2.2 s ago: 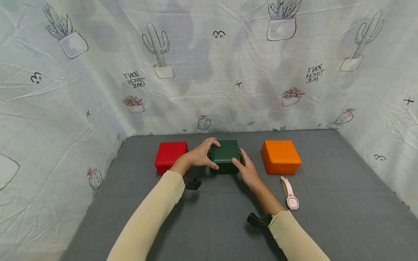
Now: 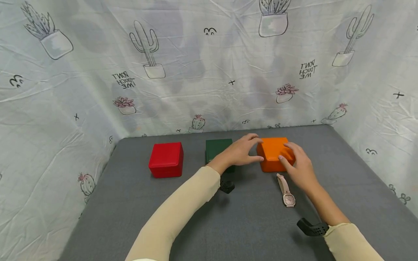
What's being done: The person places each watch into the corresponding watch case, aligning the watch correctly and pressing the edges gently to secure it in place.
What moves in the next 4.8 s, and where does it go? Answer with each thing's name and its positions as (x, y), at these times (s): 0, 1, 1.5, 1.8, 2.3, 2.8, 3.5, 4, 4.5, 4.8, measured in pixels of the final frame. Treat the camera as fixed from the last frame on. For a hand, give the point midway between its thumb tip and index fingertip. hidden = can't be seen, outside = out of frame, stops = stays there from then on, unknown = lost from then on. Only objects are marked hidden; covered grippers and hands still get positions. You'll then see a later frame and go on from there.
left hand: (262, 151) (270, 155) (272, 153) (272, 154) (272, 156) (272, 156) (275, 151) (275, 148) (274, 140) (273, 135)

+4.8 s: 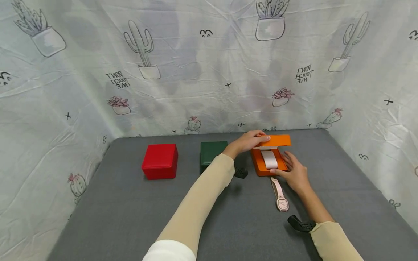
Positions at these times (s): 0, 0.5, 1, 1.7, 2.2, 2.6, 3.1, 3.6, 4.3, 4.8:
white watch cushion: (269, 159) (269, 159) (269, 159) (269, 159) (269, 159) (269, 159) (272, 160) (273, 159) (274, 158) (278, 156)
left hand: (268, 138) (261, 125) (258, 123) (259, 132) (261, 148) (269, 158) (272, 160) (273, 160) (275, 159) (279, 157)

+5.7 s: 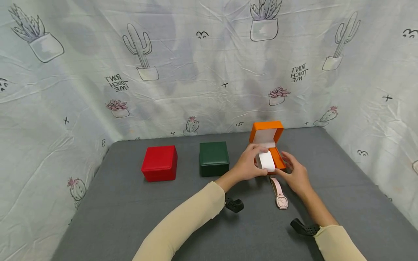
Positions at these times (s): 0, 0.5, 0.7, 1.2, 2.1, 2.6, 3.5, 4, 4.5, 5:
pink wristwatch: (281, 200) (281, 200) (281, 200) (281, 200) (282, 205) (275, 198) (269, 180) (268, 175) (270, 171) (270, 172)
white watch cushion: (266, 161) (263, 166) (262, 168) (262, 170) (260, 177) (260, 180) (258, 174) (258, 174) (259, 172) (261, 173)
left hand: (268, 161) (265, 166) (264, 168) (263, 170) (261, 177) (262, 180) (262, 177) (263, 179) (263, 176) (262, 176)
right hand: (278, 162) (280, 172) (280, 178) (277, 192) (274, 193) (275, 187) (269, 175) (268, 170) (268, 168) (270, 167)

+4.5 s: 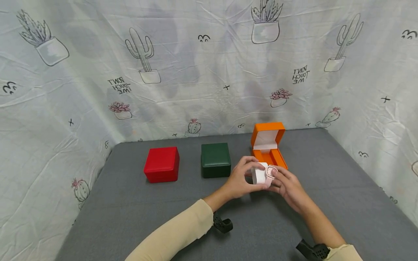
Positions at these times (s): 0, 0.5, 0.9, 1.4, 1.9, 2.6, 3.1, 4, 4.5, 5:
pink wristwatch: (272, 173) (271, 174) (270, 175) (269, 173) (267, 172) (267, 167) (271, 164) (271, 156) stops
white watch cushion: (261, 174) (263, 175) (262, 178) (264, 178) (263, 178) (264, 171) (270, 168) (270, 160) stops
left hand: (264, 179) (263, 178) (266, 180) (264, 178) (262, 177) (263, 171) (268, 168) (270, 159) (271, 157) (273, 157)
right hand: (269, 170) (272, 169) (269, 171) (269, 170) (267, 170) (267, 171) (272, 167) (280, 161) stops

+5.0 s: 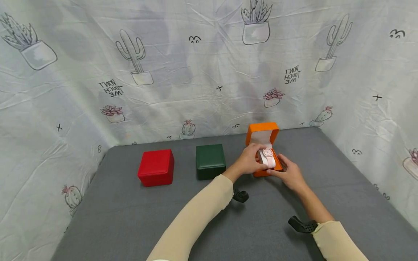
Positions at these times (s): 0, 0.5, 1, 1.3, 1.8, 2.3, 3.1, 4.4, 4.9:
orange watch case: (264, 150) (263, 151) (263, 151) (263, 150) (263, 150) (264, 150) (265, 153) (267, 159) (264, 159)
left hand: (267, 157) (265, 159) (267, 157) (267, 159) (263, 153) (250, 133) (254, 132) (259, 152) (259, 164)
right hand: (273, 163) (271, 162) (271, 163) (271, 162) (271, 162) (271, 162) (271, 164) (284, 154) (274, 155)

